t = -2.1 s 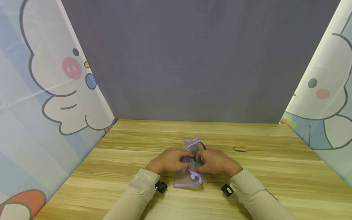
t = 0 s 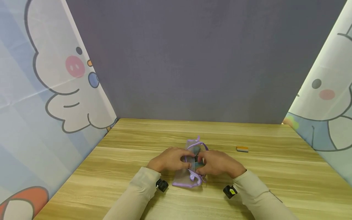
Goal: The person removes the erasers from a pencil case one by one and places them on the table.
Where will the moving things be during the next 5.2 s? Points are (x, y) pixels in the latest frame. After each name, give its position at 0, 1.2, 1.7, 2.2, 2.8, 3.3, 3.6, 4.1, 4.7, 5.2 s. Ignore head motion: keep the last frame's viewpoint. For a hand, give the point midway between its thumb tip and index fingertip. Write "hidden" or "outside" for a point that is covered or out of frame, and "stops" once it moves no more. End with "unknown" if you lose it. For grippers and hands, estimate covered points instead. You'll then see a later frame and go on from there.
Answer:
orange and green eraser: hidden hidden (202, 161) (202, 158) (204, 156) (203, 155) (204, 154) (208, 155) (214, 155) (222, 153)
right hand: (199, 172) (201, 169) (203, 165) (202, 165) (200, 161) (200, 159) (202, 158) (205, 158) (211, 158) (219, 156)

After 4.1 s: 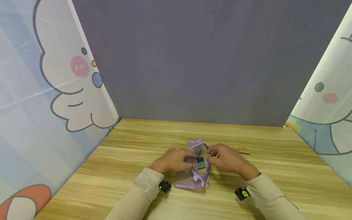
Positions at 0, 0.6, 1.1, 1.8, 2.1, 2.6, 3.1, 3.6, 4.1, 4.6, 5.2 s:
orange and green eraser: (210, 156) (216, 156) (223, 154) (228, 153) (231, 152) hidden hidden hidden hidden hidden (253, 153)
right hand: (207, 159) (213, 159) (221, 158) (226, 156) (230, 155) (236, 153) (241, 151) (247, 151) (252, 152) (256, 152) (261, 154)

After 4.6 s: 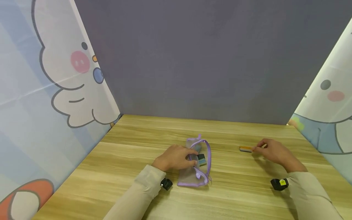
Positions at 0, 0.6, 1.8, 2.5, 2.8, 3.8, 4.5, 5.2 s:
orange and green eraser: hidden (255, 151) (258, 153) (262, 154) (262, 154) (257, 153) hidden hidden
right hand: (258, 151) (263, 152) (263, 154) (266, 148) (264, 149) (259, 149) (241, 148) (230, 148)

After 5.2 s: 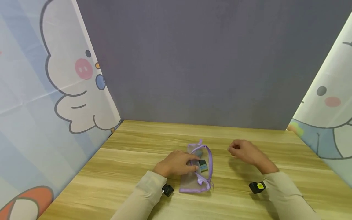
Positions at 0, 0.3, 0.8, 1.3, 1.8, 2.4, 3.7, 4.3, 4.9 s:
right hand: (231, 153) (226, 153) (218, 155) (210, 155) (205, 161) (202, 162) (202, 172) (204, 171) (209, 171)

